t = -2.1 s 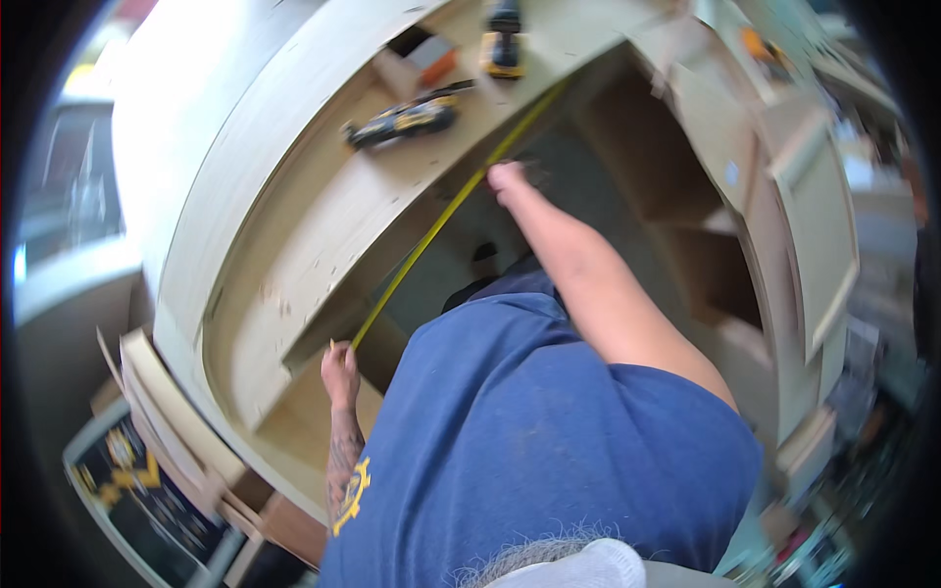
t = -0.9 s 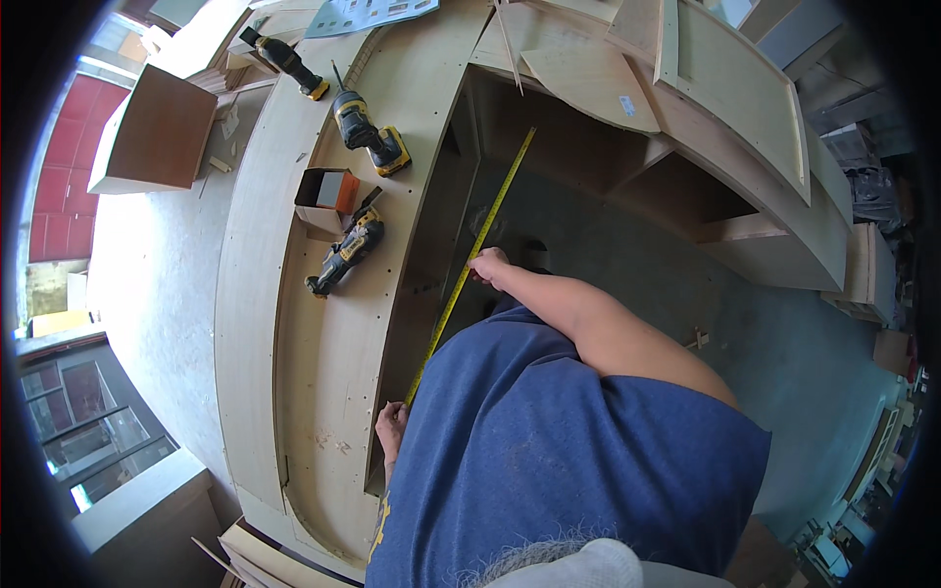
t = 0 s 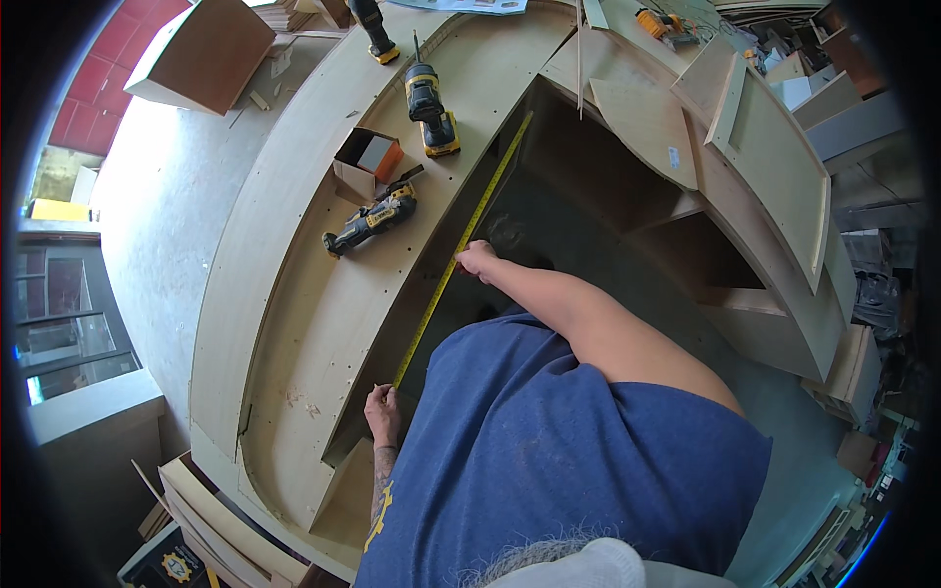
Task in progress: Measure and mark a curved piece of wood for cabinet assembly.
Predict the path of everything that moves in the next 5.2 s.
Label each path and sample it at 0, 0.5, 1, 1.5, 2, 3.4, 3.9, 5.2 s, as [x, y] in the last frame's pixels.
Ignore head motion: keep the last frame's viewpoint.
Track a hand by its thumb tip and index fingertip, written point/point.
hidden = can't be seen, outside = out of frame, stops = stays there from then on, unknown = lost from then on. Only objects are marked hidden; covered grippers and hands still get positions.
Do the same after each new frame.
yellow tape measure: [456, 256] [459, 265] [513, 282] [596, 279] [664, 271] [694, 283] [696, 271] [692, 271]
yellow pencil: [375, 388] [374, 393] hidden hidden hidden [606, 97] stops
left hand: [392, 386]/[390, 385] [390, 393]/[388, 390] [429, 351]/[426, 349] [536, 277]/[521, 279] [650, 263]/[635, 250] [618, 101]/[613, 99] stops
right hand: [457, 254]/[459, 255] [457, 266]/[458, 268] [479, 311]/[478, 315] [573, 274]/[562, 275] [636, 264]/[621, 261] [676, 277]/[667, 290] [683, 260]/[669, 272] [678, 263]/[663, 279]

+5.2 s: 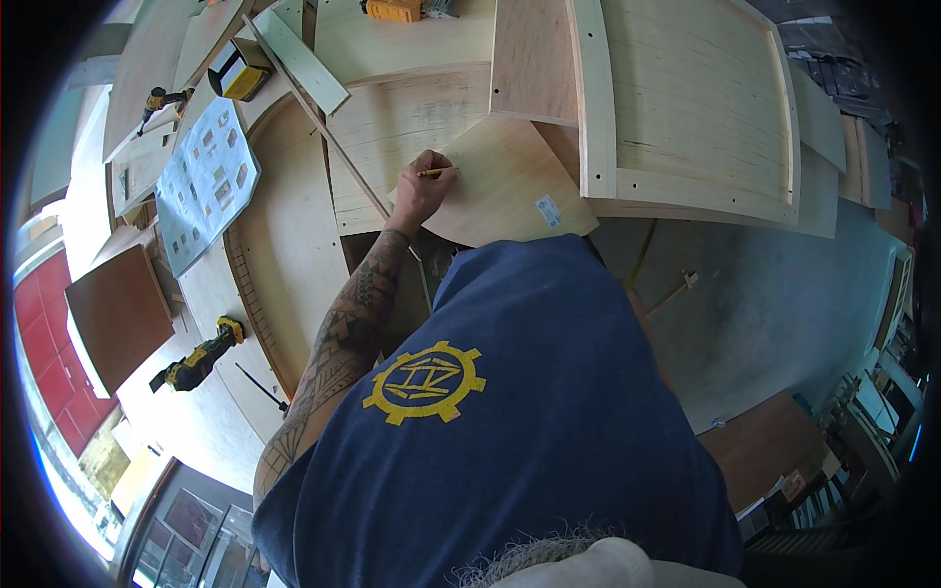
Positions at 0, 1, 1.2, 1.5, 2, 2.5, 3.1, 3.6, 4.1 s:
yellow tape measure: [640, 265] [635, 265] [634, 264] [633, 266] [629, 267] stops
yellow pencil: [432, 172] [436, 172] [430, 167] [407, 159] [448, 168] [439, 148] [442, 147] [443, 154] [446, 158]
left hand: [452, 165]/[446, 165] [458, 165]/[452, 165] [450, 159]/[446, 161] [426, 148]/[425, 150] [466, 160]/[458, 158] [457, 142]/[451, 141] [463, 140]/[454, 139] [463, 148]/[456, 146] [462, 152]/[456, 150]

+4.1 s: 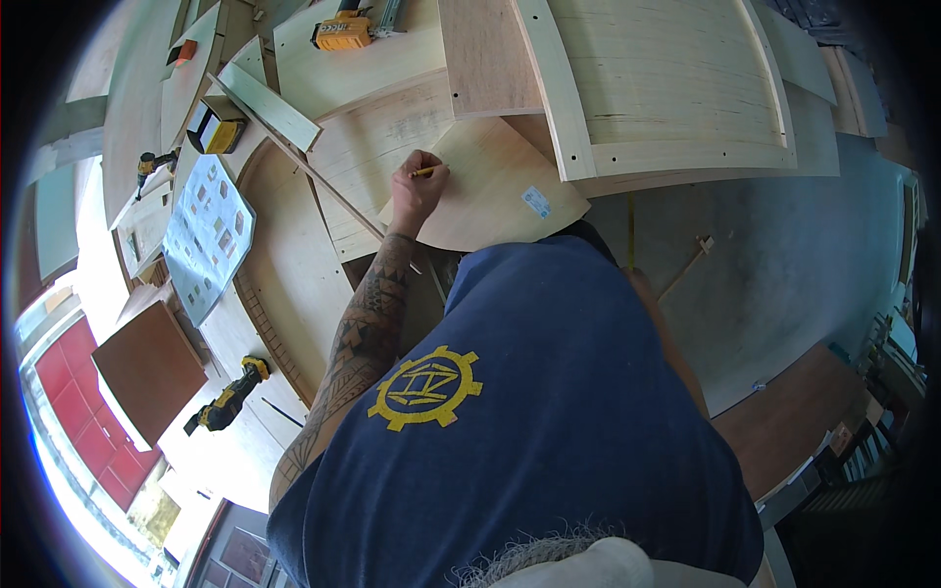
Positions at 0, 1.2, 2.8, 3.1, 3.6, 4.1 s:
yellow tape measure: [631, 247] [636, 260] [622, 260] [614, 259] [604, 262] [596, 265]
yellow pencil: [426, 171] hidden [369, 193] [368, 189] [369, 189] [368, 174]
curved plywood piece with sticker: [488, 187] [477, 180] [451, 164] stops
left hand: [441, 161]/[435, 161] [496, 242]/[480, 210] [377, 188]/[370, 187] [379, 180]/[374, 178] [385, 179]/[380, 177] [381, 174]/[380, 174]
right hand: [621, 265]/[622, 273] [632, 258]/[633, 265] [623, 267]/[619, 271] [606, 263]/[608, 264] [598, 269]/[601, 269] [592, 269]/[592, 271]

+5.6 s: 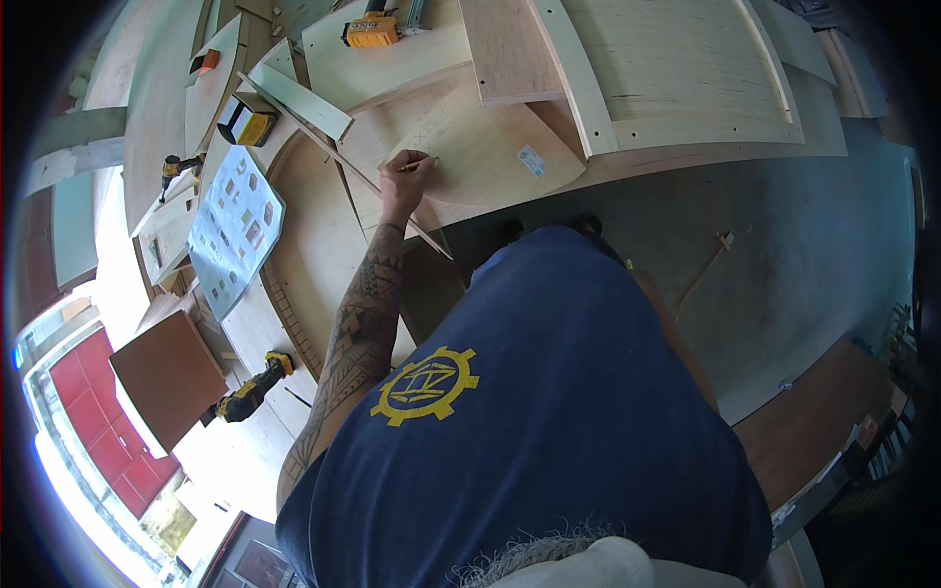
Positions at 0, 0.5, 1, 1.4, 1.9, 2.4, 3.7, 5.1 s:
yellow tape measure: [629, 265] [624, 264] [609, 223] [637, 253] [629, 258] [615, 231] [618, 165] [707, 187]
left hand: [429, 155]/[425, 156] [410, 155]/[418, 156] [559, 222]/[555, 221] [605, 240]/[603, 244] [482, 265]/[486, 264] [502, 225]/[506, 227] [439, 201]/[443, 194] [611, 186]/[612, 185]
right hand: [622, 270]/[624, 273] [622, 263]/[625, 268] [615, 231]/[613, 228] [655, 263]/[650, 244] [746, 243]/[743, 238] [766, 237]/[762, 228] [688, 267]/[683, 265] [730, 289]/[725, 290]

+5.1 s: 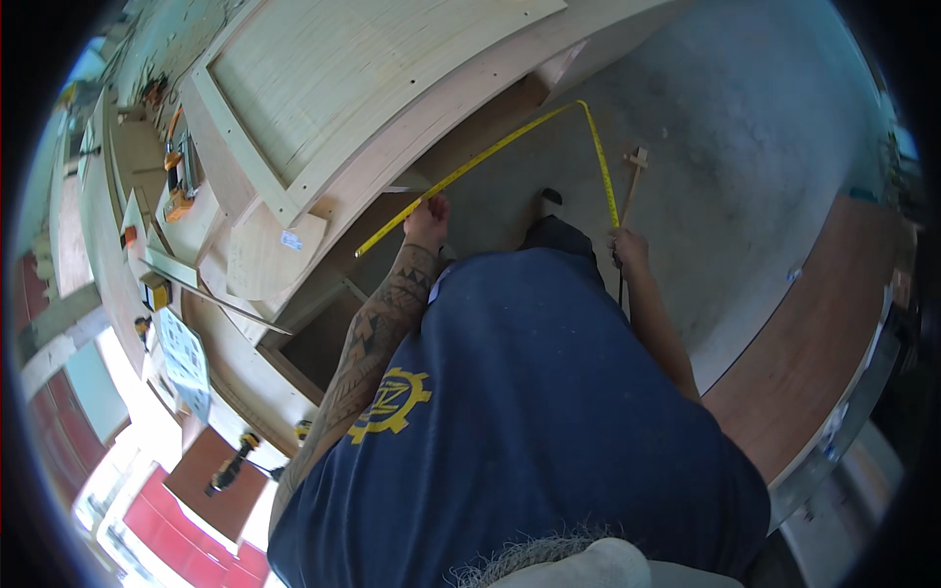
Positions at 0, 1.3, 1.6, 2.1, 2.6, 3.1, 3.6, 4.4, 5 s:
yellow tape measure: [522, 131] [571, 47] stops
left hand: [419, 193]/[423, 190] [429, 135]/[433, 133] stops
right hand: [612, 225]/[610, 229] [655, 148]/[652, 154] [655, 147]/[651, 151] [664, 148]/[659, 150] [670, 148]/[666, 151] [677, 142]/[674, 147] stops

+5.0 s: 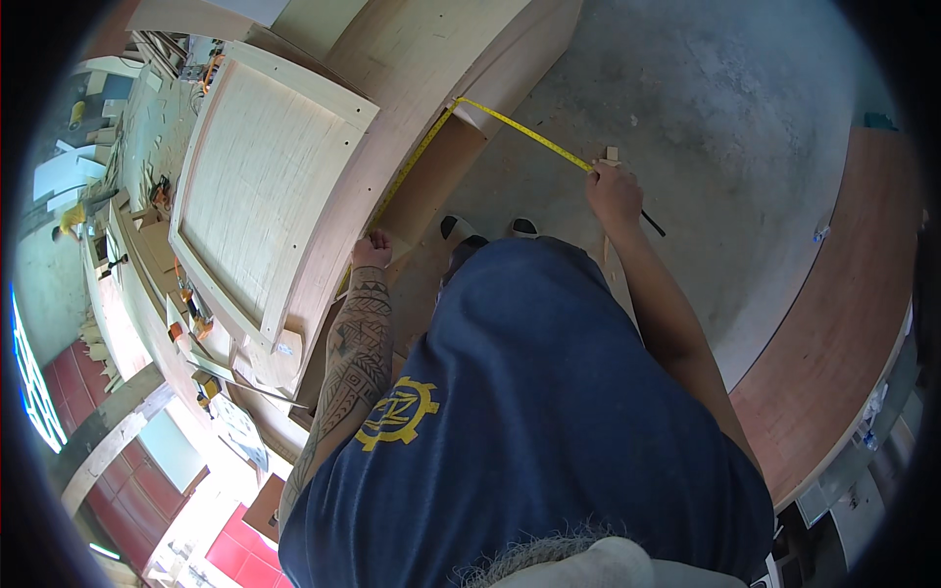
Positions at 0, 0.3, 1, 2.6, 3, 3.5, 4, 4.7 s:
yellow tape measure: [456, 101] [455, 102] [454, 103] [364, 289] [347, 306] [344, 300] [341, 295] [338, 304]
left hand: [363, 234]/[367, 227] [363, 233]/[368, 226] [366, 234]/[369, 227] [337, 347]/[337, 343] [322, 354]/[322, 355] [315, 358]/[313, 357] stops
right hand: [594, 170]/[597, 169] [595, 172]/[598, 171] [597, 172]/[600, 169] [527, 238]/[537, 235] [488, 286]/[499, 279] [464, 292]/[476, 286] [455, 302]/[464, 296] [454, 309]/[464, 302]

